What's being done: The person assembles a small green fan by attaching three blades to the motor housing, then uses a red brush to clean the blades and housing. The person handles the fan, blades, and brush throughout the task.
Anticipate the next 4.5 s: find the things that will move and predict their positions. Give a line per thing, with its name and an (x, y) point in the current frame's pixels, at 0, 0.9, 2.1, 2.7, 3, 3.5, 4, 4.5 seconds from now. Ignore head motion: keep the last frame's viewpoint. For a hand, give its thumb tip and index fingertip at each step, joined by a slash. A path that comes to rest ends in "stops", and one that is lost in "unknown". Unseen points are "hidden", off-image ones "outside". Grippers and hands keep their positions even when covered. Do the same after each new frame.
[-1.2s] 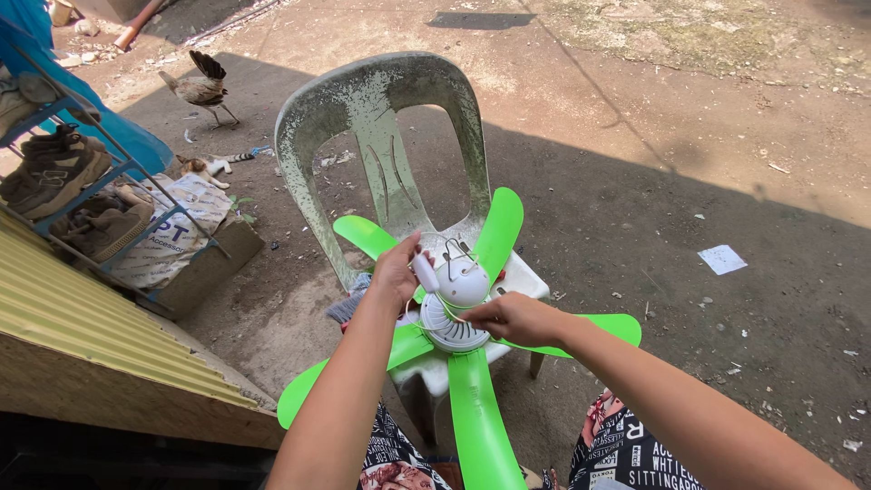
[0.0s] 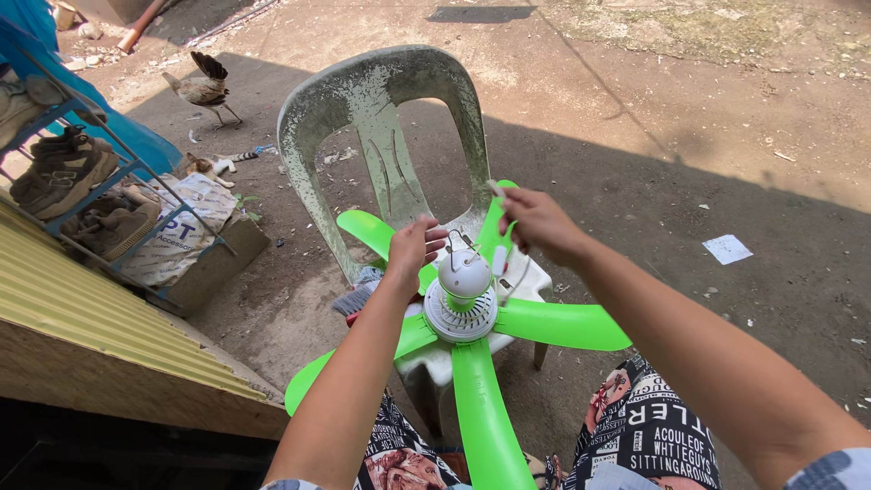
green five-blade fan with white motor housing: (460, 308) (456, 307) (462, 310) (457, 306) (465, 296) (514, 261) (477, 214) (313, 232)
left hand: (425, 220)/(436, 225) (456, 318)/(458, 318) (445, 300)/(442, 295) (479, 295)/(446, 282) (486, 287)/(451, 273) (533, 277)/(512, 253) (526, 264)/(498, 228) (368, 268)/(356, 235)
right hand: (507, 202)/(495, 194) (608, 275)/(604, 287) (483, 352)/(477, 335) (511, 358)/(508, 348) (544, 311)/(543, 295) (552, 265)/(553, 261) (519, 240)/(513, 213) (379, 255)/(364, 230)

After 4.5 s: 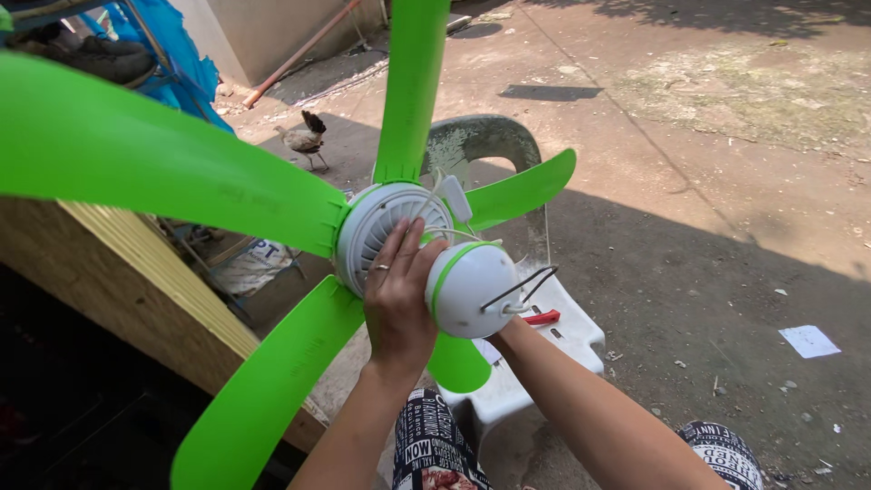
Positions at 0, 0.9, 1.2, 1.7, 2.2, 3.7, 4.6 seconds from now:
green five-blade fan with white motor housing: (395, 242) outside outside outside outside outside outside
left hand: (441, 269)/(437, 239) outside outside outside outside outside outside
right hand: (440, 273)/(428, 252) (344, 487)/(351, 471) (346, 487)/(346, 469) outside outside outside outside

